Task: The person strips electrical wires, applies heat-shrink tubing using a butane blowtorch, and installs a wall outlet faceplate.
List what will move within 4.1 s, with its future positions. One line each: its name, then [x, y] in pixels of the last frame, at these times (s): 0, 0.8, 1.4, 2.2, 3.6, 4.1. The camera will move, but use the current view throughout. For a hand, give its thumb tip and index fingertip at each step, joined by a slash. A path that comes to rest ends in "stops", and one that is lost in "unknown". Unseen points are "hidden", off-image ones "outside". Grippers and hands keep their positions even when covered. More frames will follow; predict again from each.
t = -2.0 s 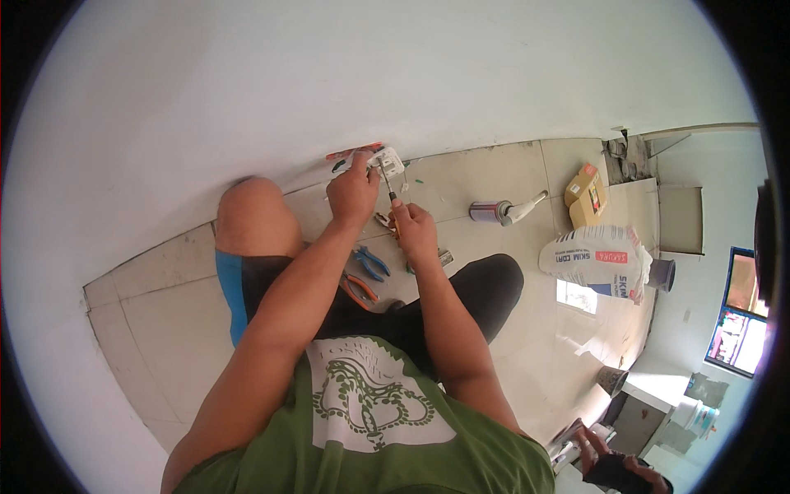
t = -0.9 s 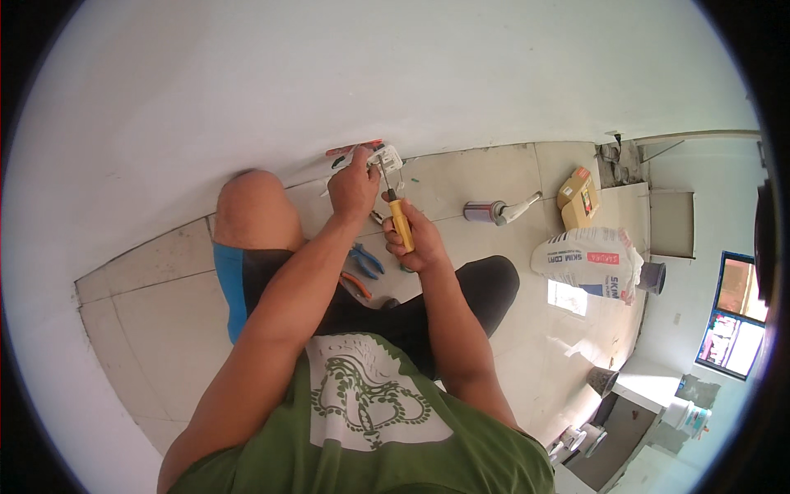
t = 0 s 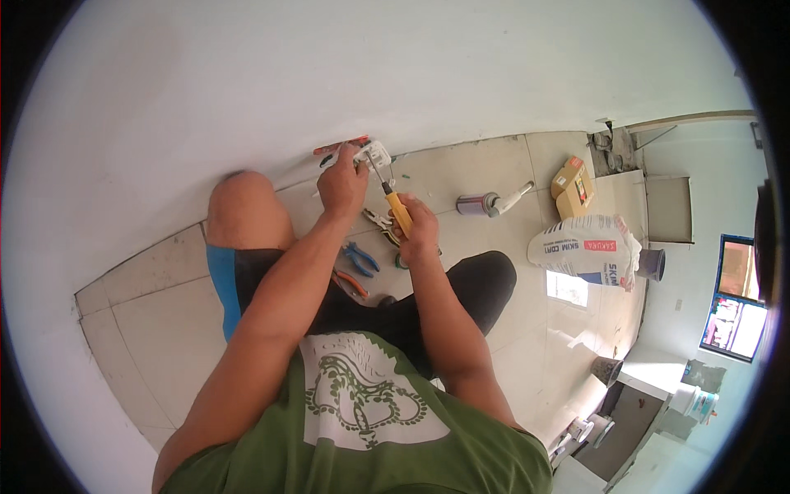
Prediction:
yellow-handled screwdriver: [391, 195] [382, 193] [372, 185] [360, 168] stops
white electrical outlet: [374, 154] [367, 154] [358, 150] [378, 159] hidden [377, 156]
left hand: [363, 163]/[355, 151] [361, 158]/[351, 140] [339, 160]/[338, 129] [366, 154]/[359, 128] unknown
right hand: [412, 196]/[397, 198] [400, 197]/[385, 201] [372, 197]/[376, 197] [360, 177]/[356, 175] [355, 178]/[358, 184] [368, 176]/[357, 187]

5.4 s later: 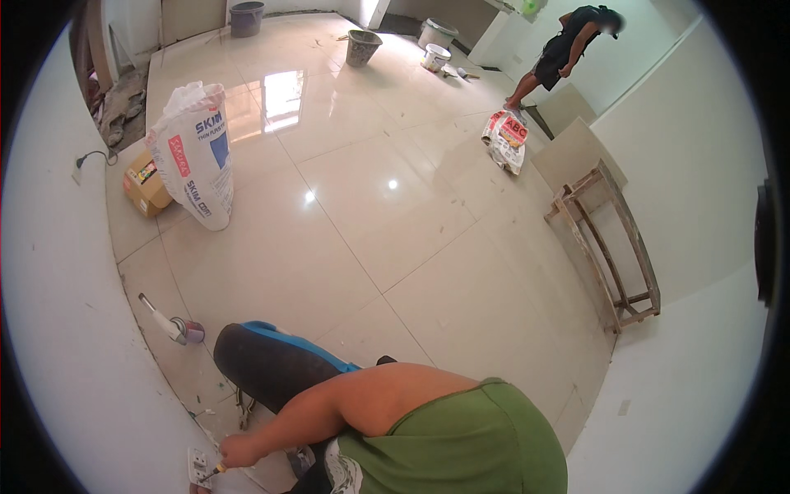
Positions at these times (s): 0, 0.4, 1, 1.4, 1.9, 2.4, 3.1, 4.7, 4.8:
right hand: [223, 467]/[235, 464] [222, 464]/[232, 463] [230, 471]/[238, 466] [217, 457]/[218, 450] [230, 471]/[232, 465] [226, 472]/[238, 466] [222, 460]/[222, 454] [226, 458]/[235, 453] [227, 460]/[233, 453]

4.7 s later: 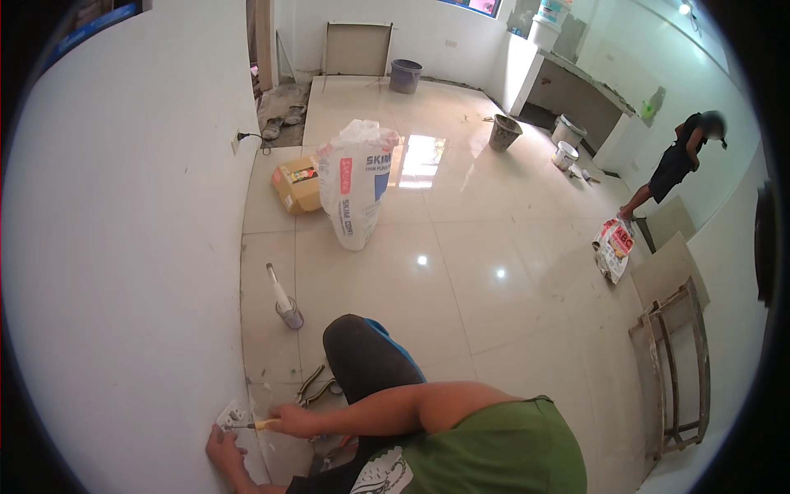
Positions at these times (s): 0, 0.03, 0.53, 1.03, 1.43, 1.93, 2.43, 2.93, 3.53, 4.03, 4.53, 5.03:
yellow-handled screwdriver: [258, 425] [258, 424] [262, 417] [263, 419] [253, 426] [253, 425] [251, 428] [251, 428] [252, 426] [255, 432] [271, 435] [473, 320]
left hand: [232, 437]/[215, 423] [232, 436]/[215, 423] [231, 435]/[218, 425] [234, 430]/[232, 426] [228, 432]/[226, 426] [224, 433]/[225, 429] [226, 431]/[227, 427] [227, 435]/[228, 432] [223, 433]/[225, 430] [224, 433]/[223, 427] [225, 434]/[216, 426] [239, 427]/[212, 412]
right hand: [266, 424]/[276, 426] [266, 427]/[275, 425] [267, 401]/[276, 418] [265, 423]/[269, 415] [261, 433]/[263, 425] [256, 433]/[268, 432] [258, 438]/[266, 440] [251, 419]/[259, 424] [258, 433]/[257, 422] [259, 441]/[261, 431] [283, 449]/[283, 438] [465, 326]/[461, 327]

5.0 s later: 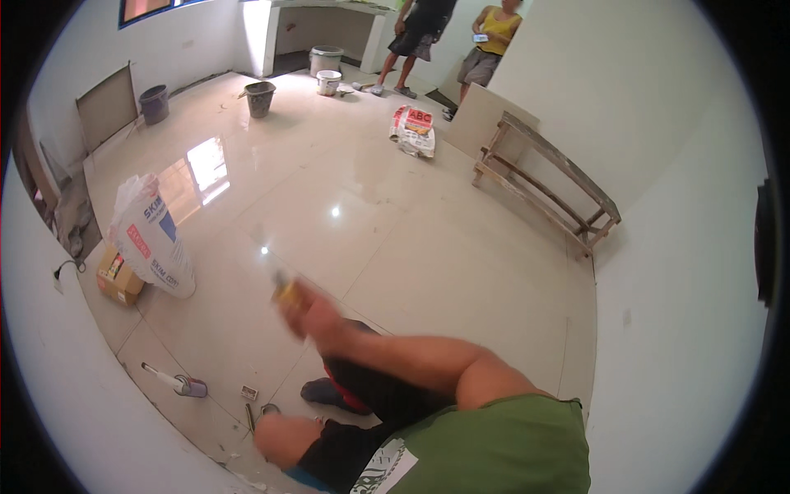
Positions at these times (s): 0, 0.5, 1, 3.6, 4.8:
yellow-handled screwdriver: [284, 289] [535, 83] [544, 64] [353, 127] [357, 146]
right hand: [280, 299]/[282, 301] [536, 91]/[534, 98] [545, 83]/[542, 78] [334, 136]/[334, 141] [350, 162]/[333, 133]

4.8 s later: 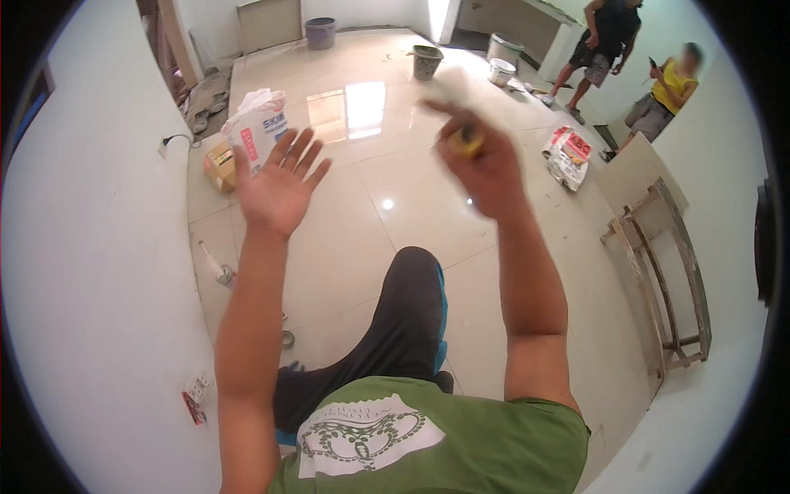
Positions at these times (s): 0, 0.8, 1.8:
yellow-handled screwdriver: [464, 133] [415, 175] [401, 236]
left hand: [238, 146]/[297, 133] [253, 130]/[313, 116] [239, 127]/[348, 135]
right hand: [450, 147]/[441, 109] [381, 169]/[373, 132] [385, 237]/[379, 223]

